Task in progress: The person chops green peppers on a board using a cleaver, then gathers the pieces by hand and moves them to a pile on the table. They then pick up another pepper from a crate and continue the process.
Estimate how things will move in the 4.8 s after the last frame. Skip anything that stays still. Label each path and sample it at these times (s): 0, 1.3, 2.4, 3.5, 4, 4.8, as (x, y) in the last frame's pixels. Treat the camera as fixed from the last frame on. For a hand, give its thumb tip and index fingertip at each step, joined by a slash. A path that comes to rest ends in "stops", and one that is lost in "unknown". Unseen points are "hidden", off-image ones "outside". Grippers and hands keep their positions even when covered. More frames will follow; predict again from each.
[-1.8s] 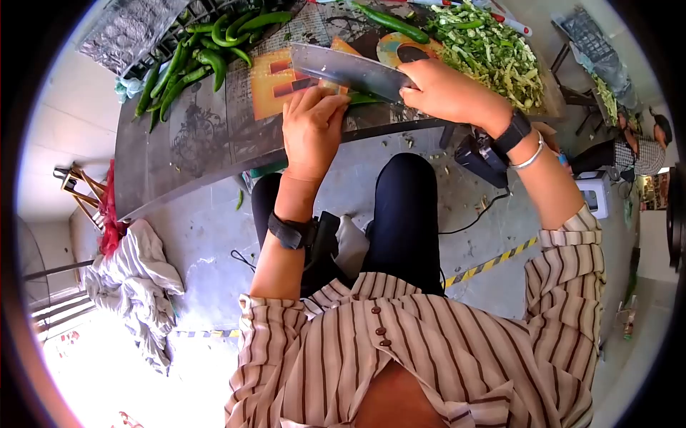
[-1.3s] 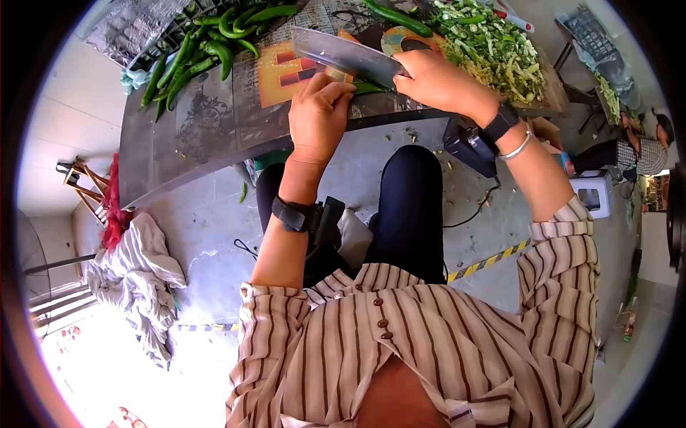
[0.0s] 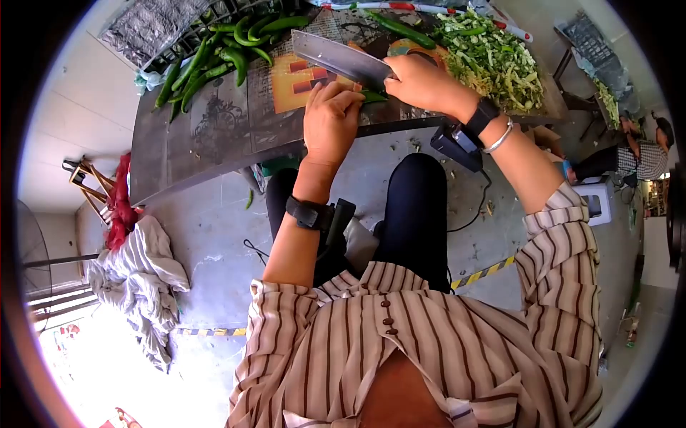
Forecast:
steel cleaver with red-brown handle: (345, 61) (357, 69) (351, 71) (341, 65) (347, 70) (336, 55)
green pepper: (369, 96) (369, 96) (368, 99) (355, 97) stops
left hand: (358, 99)/(359, 98) (358, 100)/(358, 97) (356, 99)/(358, 96) (340, 101)/(341, 99) stops
right hand: (384, 82)/(391, 79) (402, 89)/(407, 89) (395, 88)/(404, 86) (386, 85)/(390, 85) (394, 89)/(403, 89) (380, 79)/(388, 77)

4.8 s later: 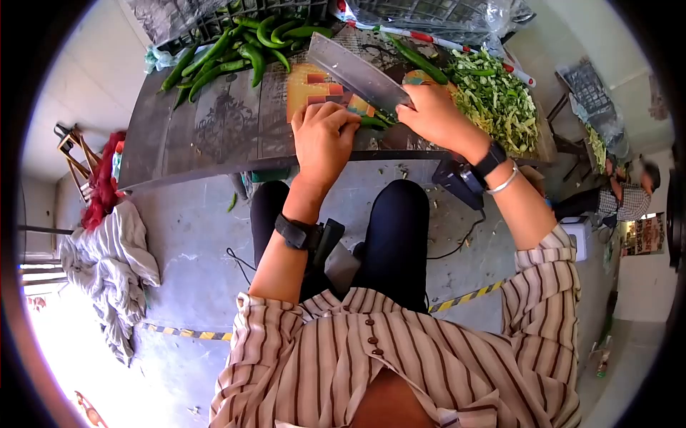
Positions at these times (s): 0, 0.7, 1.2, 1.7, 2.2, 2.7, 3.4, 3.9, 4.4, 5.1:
steel cleaver with red-brown handle: (359, 76) (362, 98) (344, 82) (351, 98) (338, 85) (344, 102) (328, 94) (337, 101) (328, 89) (335, 98)
right hand: (397, 108)/(404, 107) (406, 124)/(414, 123) (383, 107)/(394, 106) (399, 120)/(409, 121) (378, 110)/(387, 111) (394, 122)/(402, 122) (377, 114)/(383, 111) (390, 119)/(397, 117) (373, 107)/(382, 103) (379, 120)/(385, 120)

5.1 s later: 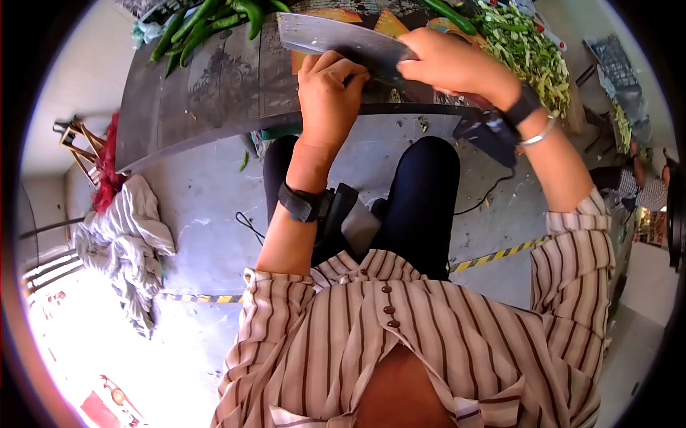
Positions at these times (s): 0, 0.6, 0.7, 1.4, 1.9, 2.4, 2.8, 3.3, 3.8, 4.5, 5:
steel cleaver with red-brown handle: (345, 45) (483, 60) (491, 85) (436, 96) (427, 95) (423, 96) (419, 95) (427, 98) outside (482, 77) (518, 123)
chopped green pepper pieces: hidden (403, 61) (403, 61) (405, 57) (418, 63) (414, 64) (416, 68) (432, 66) hidden hidden hidden
left hand: (363, 74)/(364, 72) (362, 74)/(362, 67) (365, 77)/(369, 59) (375, 58)/(386, 45) (389, 45)/(391, 33) (379, 56)/(383, 55) (388, 56)/(394, 48) (325, 47)/(323, 39) (323, 52)/(321, 44) stops
right hand: (399, 69)/(406, 69) (487, 98)/(483, 107) (491, 122)/(487, 131) (443, 132)/(439, 142) (435, 131)/(428, 140) (430, 134)/(426, 142) (425, 133)/(427, 147) (438, 137)/(433, 147) outside (497, 117)/(485, 125) (520, 163)/(515, 177)

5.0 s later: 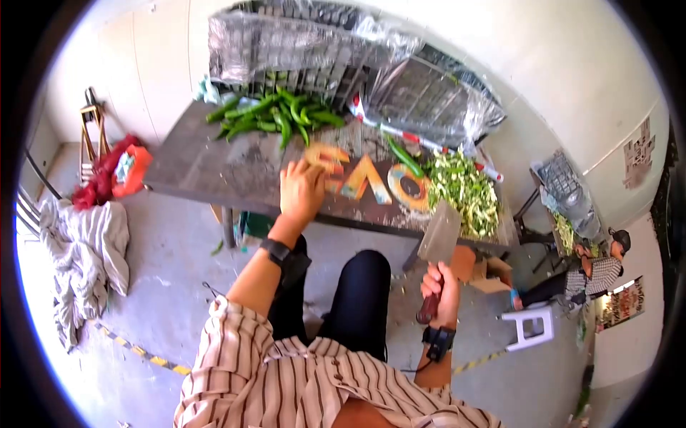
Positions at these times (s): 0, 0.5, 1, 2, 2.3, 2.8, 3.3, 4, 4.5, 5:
steel cleaver with red-brown handle: (441, 234) (451, 231) (471, 219) (472, 250) (478, 250) (412, 197) (355, 161) (407, 188) (370, 193) (434, 203)
right hand: (442, 262)/(439, 272) (452, 261)/(445, 267) (468, 248)/(463, 251) (469, 282)/(461, 287) (477, 284)/(469, 290) (420, 235)/(418, 239) (362, 190)/(361, 196) (409, 214)/(409, 218) (381, 226)/(382, 231) (438, 231)/(438, 236)

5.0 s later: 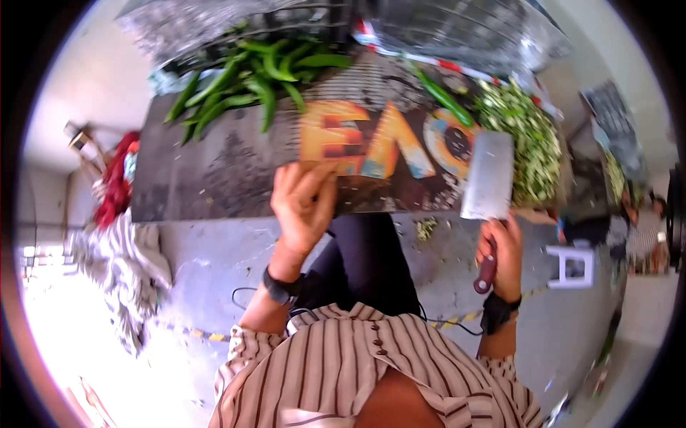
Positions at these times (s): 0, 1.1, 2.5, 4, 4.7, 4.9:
steel cleaver with red-brown handle: (489, 178) (464, 178) (429, 126) (409, 119) stops
long green pepper: hidden (289, 63) (400, 155) stops
left hand: (327, 176)/(333, 163) (294, 71)/(281, 63) (391, 167)/(392, 152) stops
right hand: (492, 221)/(491, 226) (470, 221)/(468, 224) (447, 179)/(444, 167) (436, 156)/(443, 158) (432, 152)/(442, 156) (430, 149)/(439, 154)

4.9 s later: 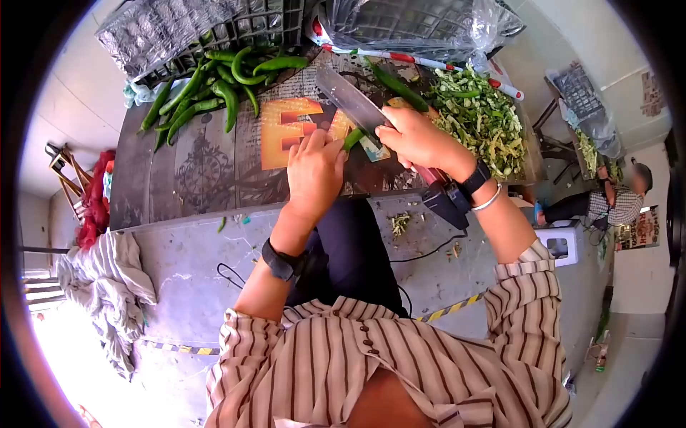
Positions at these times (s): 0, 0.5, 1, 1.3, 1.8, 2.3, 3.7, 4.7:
steel cleaver with red-brown handle: (354, 106) (353, 102) (354, 102) (353, 102) (360, 99) (445, 148) (395, 130) (377, 140)
long green pepper: (350, 140) (349, 139) (348, 139) (348, 139) (351, 141) (348, 145) (363, 166) (354, 166)
left hand: (342, 153)/(341, 144) (343, 153)/(340, 149) (344, 151)/(340, 150) (343, 151)/(339, 150) (344, 152)/(340, 148) (344, 155)/(341, 144) (358, 169)/(361, 162) (348, 179)/(353, 171)
right hand: (378, 132)/(388, 137) (378, 131)/(386, 135) (374, 129)/(383, 134) (372, 127)/(382, 133) (375, 125)/(380, 129) (454, 180)/(460, 190) (415, 184)/(417, 185) (409, 187)/(410, 185)

